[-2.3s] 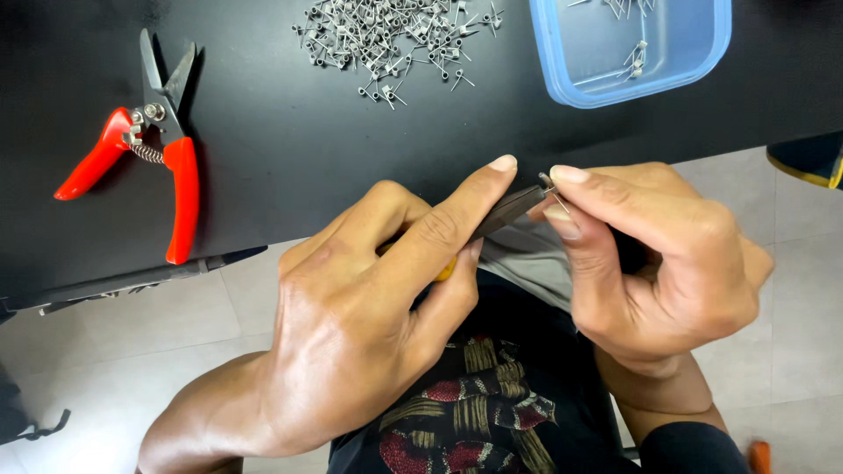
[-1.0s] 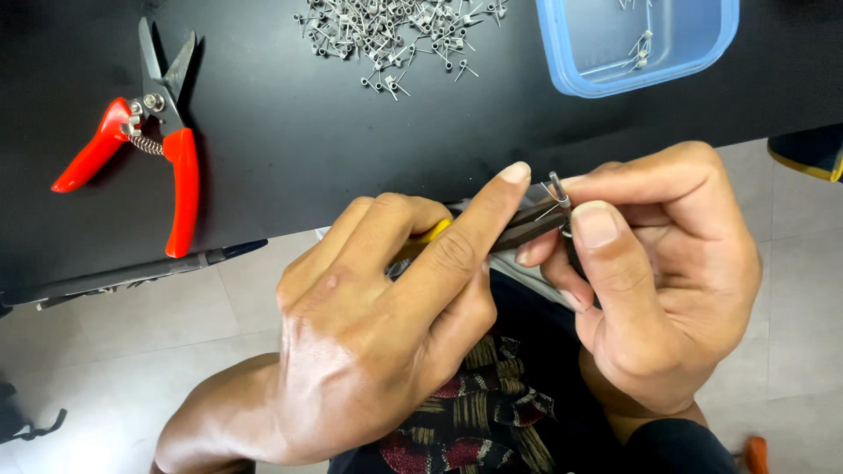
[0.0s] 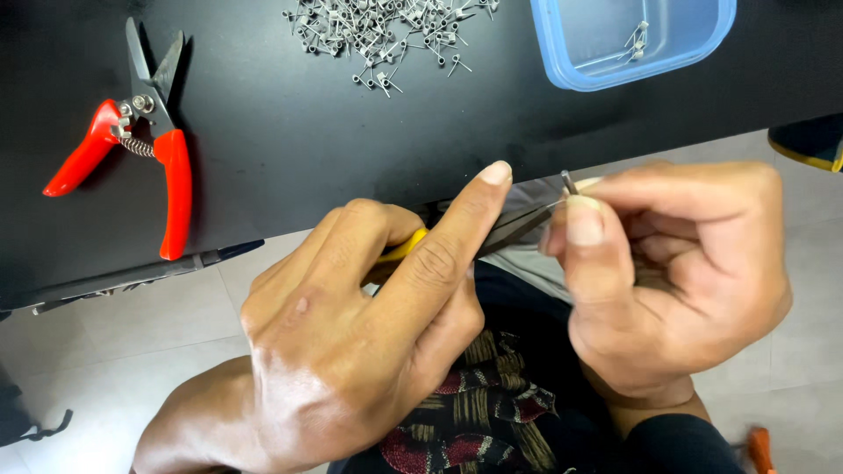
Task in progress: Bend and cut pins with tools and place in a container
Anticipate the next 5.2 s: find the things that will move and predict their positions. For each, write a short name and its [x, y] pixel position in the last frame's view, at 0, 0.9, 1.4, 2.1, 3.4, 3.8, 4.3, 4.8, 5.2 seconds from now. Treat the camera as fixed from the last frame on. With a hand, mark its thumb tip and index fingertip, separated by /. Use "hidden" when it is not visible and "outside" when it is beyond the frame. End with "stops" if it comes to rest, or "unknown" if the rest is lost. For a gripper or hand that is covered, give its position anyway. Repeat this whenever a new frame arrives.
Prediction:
yellow-handled flat pliers: [435, 252] [447, 88] [428, 129] [421, 177] [458, 266] [448, 262] [455, 248] [445, 261] [446, 252]
black-handled metal rod tool: [584, 229] [590, 171] [581, 178] [550, 229] [593, 238] [581, 241] [583, 237] [607, 248] [597, 231]
small coiled wire pin: hidden hidden hidden [511, 181] [581, 199] [568, 197] [575, 205] [594, 216] [580, 199]
left hand: [412, 231]/[489, 176] [419, 83]/[433, 81] [440, 122]/[447, 98] [494, 182]/[500, 174] [469, 245]/[506, 190] [474, 245]/[496, 188] [454, 222]/[511, 179] [422, 230]/[509, 197] [407, 227]/[499, 174]
right hand: [579, 189]/[577, 197] [585, 146]/[560, 107] [573, 153]/[546, 121] [533, 199]/[520, 170] [607, 201]/[613, 189] [593, 204]/[578, 195] [603, 215]/[598, 205] [610, 204]/[585, 227] [591, 192]/[582, 190]

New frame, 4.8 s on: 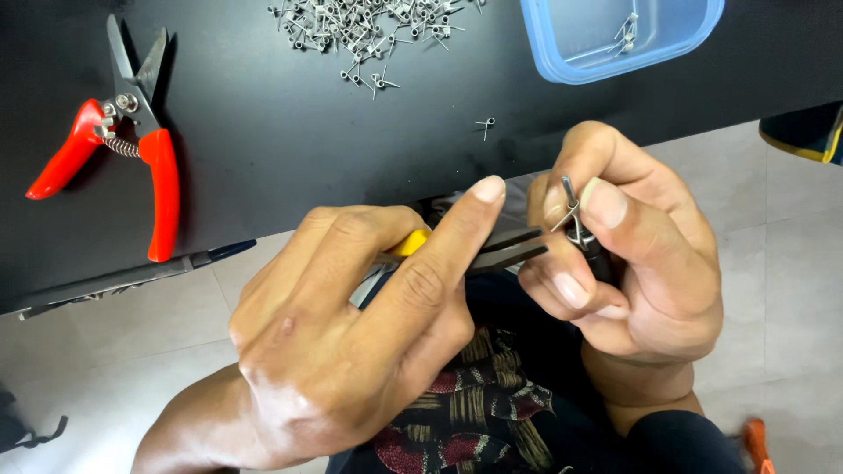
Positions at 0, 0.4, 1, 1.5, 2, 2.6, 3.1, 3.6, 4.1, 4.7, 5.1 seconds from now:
yellow-handled flat pliers: [424, 255] [426, 246] [432, 158] [454, 166] [428, 190] [452, 208] [468, 245] [451, 249] [457, 228] [456, 241] [450, 230]
black-handled metal rod tool: [586, 240] [578, 223] [649, 139] [578, 208] [580, 220] [609, 191] [610, 208] [589, 231] [586, 216] [603, 225] [591, 205]
small coiled wire pin: [573, 208] [560, 191] hidden hidden hidden hidden hidden hidden hidden hidden hidden
small coiled wire pin: [489, 124] [489, 124] [516, 149] [538, 169] [524, 187] [562, 147] [581, 168] [572, 195] [580, 176] [591, 188] [575, 169]
left hand: [402, 225]/[487, 189] [388, 222]/[477, 167] [446, 139]/[455, 107] [531, 157]/[524, 158] [510, 174]/[507, 184] [477, 201]/[502, 132] [475, 220]/[509, 164] [460, 218]/[503, 175] [459, 203]/[507, 163] [452, 214]/[512, 181] [442, 194]/[498, 150]
right hand: [588, 195]/[564, 219] [570, 184]/[564, 183] [670, 100]/[666, 69] [532, 185]/[548, 178] [524, 198]/[567, 162] [567, 147]/[593, 142] [591, 178]/[590, 154] [595, 190]/[582, 200] [609, 189]/[606, 177] [607, 174]/[578, 199] [591, 163]/[598, 164]

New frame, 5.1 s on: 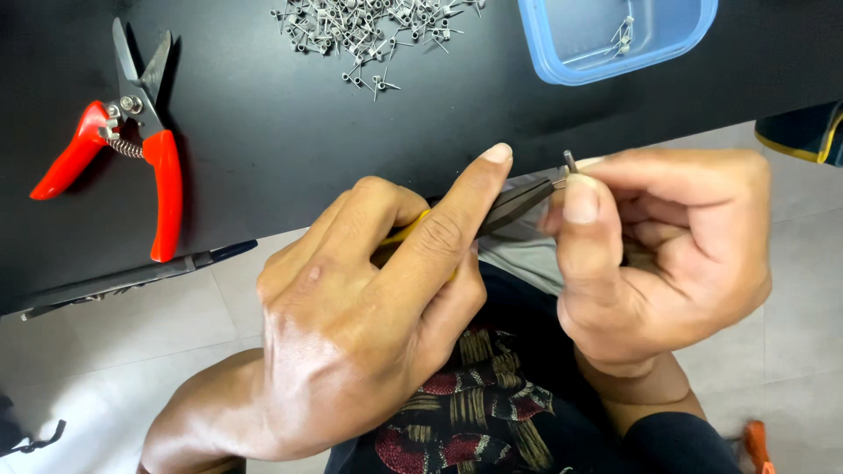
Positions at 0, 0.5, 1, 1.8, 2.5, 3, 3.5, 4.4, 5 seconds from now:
yellow-handled flat pliers: [445, 238] [420, 233] [87, 220] [455, 319] [472, 258] [480, 271] [149, 211] [297, 155] [284, 16]
red-handled snips: [126, 129] [126, 129] [132, 176] [499, 273] [546, 242] [548, 254] [165, 153] [146, 110] [146, 110]
black-handled metal rod tool: [585, 213] [614, 215] [667, 193] [603, 208] [606, 237] [637, 200] [635, 179] [485, 214] [479, 208]
small coiled wire pin: [568, 179] [613, 177] [708, 147] [662, 161] hidden hidden hidden hidden hidden
left hand: [437, 202]/[492, 160] [419, 201]/[453, 145] [182, 210]/[100, 183] [528, 340]/[506, 211] [576, 311]/[553, 184] [578, 320]/[549, 199] [236, 173]/[144, 126] [299, 184]/[309, 96] [301, 23]/[271, 17]
right hand: [584, 172]/[592, 173] [641, 170]/[637, 182] [725, 160]/[694, 177] [684, 180]/[631, 172] [684, 162]/[632, 159] [692, 168]/[623, 171] [653, 140]/[678, 65] [475, 204]/[443, 156] [470, 190]/[452, 142]

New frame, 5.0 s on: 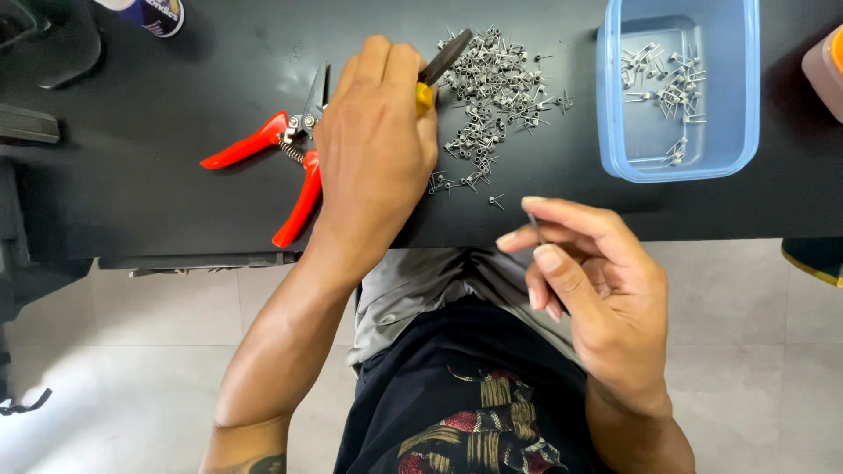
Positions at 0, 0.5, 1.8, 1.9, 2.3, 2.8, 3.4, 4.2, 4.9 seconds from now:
yellow-handled flat pliers: [421, 90] [454, 221] [514, 260] [519, 268] [516, 291] [494, 280] [526, 286] [500, 274] [467, 228]
black-handled metal rod tool: [549, 261] [577, 267] [638, 255] [638, 260] [625, 284] [629, 270] [637, 288] [634, 284] [577, 269]
small coiled wire pin: hidden [522, 239] [602, 221] [606, 226] [619, 251] [625, 231] [632, 257] [625, 259] hidden
left hand: [431, 96]/[414, 89] [519, 223]/[510, 232] [523, 253]/[555, 206] [527, 262]/[557, 213] [536, 284]/[566, 242] [512, 264]/[547, 222] [522, 261]/[579, 235] [491, 254]/[550, 221] [509, 208]/[506, 206]
right hand: [546, 244]/[534, 205] [532, 254]/[546, 246] [609, 227]/[630, 218] [614, 235]/[629, 221] [633, 256]/[639, 243] [643, 252]/[634, 232] [648, 261]/[639, 259] [649, 247]/[652, 253] [570, 238]/[544, 204]

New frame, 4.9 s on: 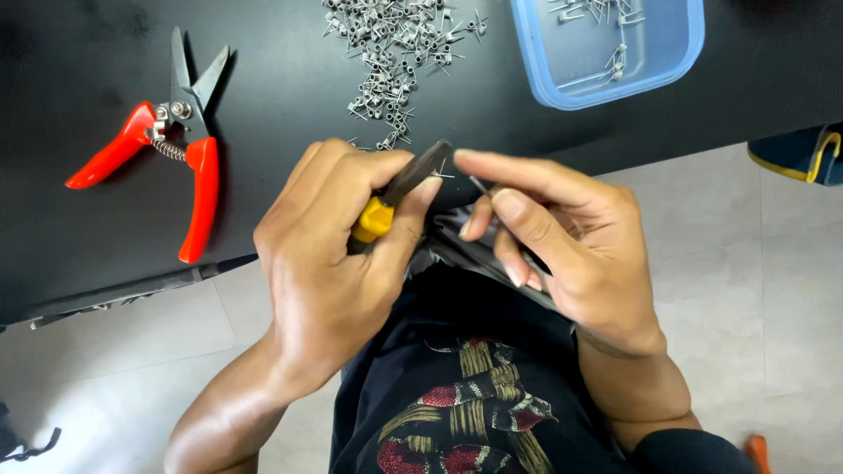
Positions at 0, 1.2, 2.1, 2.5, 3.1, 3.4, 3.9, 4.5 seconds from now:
yellow-handled flat pliers: [378, 212] [420, 245] [434, 269] [417, 263] [450, 254] [437, 264] [429, 250] [344, 191]
black-handled metal rod tool: [518, 233] [574, 209] [564, 252] [570, 225] [572, 248] [588, 243] [583, 232] [600, 166]
small coiled wire pin: [440, 172] [514, 176] [544, 218] [565, 183] [565, 210] [578, 210] [566, 202] hidden
left hand: [423, 178]/[419, 177] [428, 231]/[452, 167] [445, 244]/[480, 201] [422, 237]/[459, 189] [437, 223]/[498, 184] [433, 232]/[492, 200] [406, 216]/[481, 176] [366, 164]/[357, 155]
right hand: [502, 200]/[471, 163] [518, 186]/[548, 165] [565, 210]/[553, 219] [586, 206]/[572, 179] [586, 212]/[581, 207] [599, 196]/[566, 221] [587, 190]/[598, 189] [599, 133]/[598, 85]

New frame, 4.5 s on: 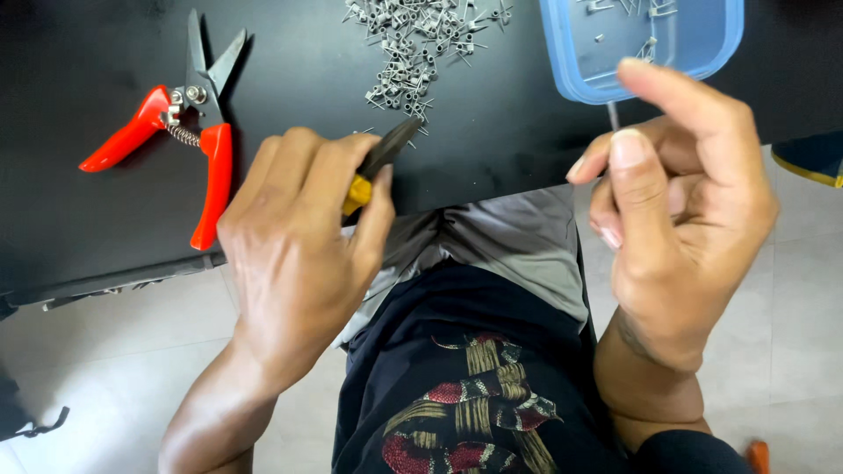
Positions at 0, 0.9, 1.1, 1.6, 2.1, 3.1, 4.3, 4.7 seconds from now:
yellow-handled flat pliers: [358, 187] [362, 236] [378, 250] [422, 245] [435, 277] [441, 256] [383, 245] [383, 154]
black-handled metal rod tool: [624, 169] [508, 246] [511, 250] [571, 216] [570, 245] [563, 240] [603, 200] [561, 172]
small coiled wire pin: hidden [458, 213] [468, 224] [519, 171] [551, 205] [553, 203] [586, 165] hidden
left hand: [381, 160]/[372, 150] [437, 216]/[436, 209] [445, 223]/[446, 214] [439, 222]/[459, 165] [446, 247]/[476, 202] [442, 224]/[490, 184] [388, 198]/[411, 148] [400, 129]/[391, 126]
right hand: [626, 134]/[626, 84] [483, 220]/[467, 196] [483, 226]/[464, 191] [528, 176]/[539, 162] [566, 211]/[569, 190] [576, 209]/[579, 204] [619, 149]/[621, 165] [555, 141]/[547, 78]

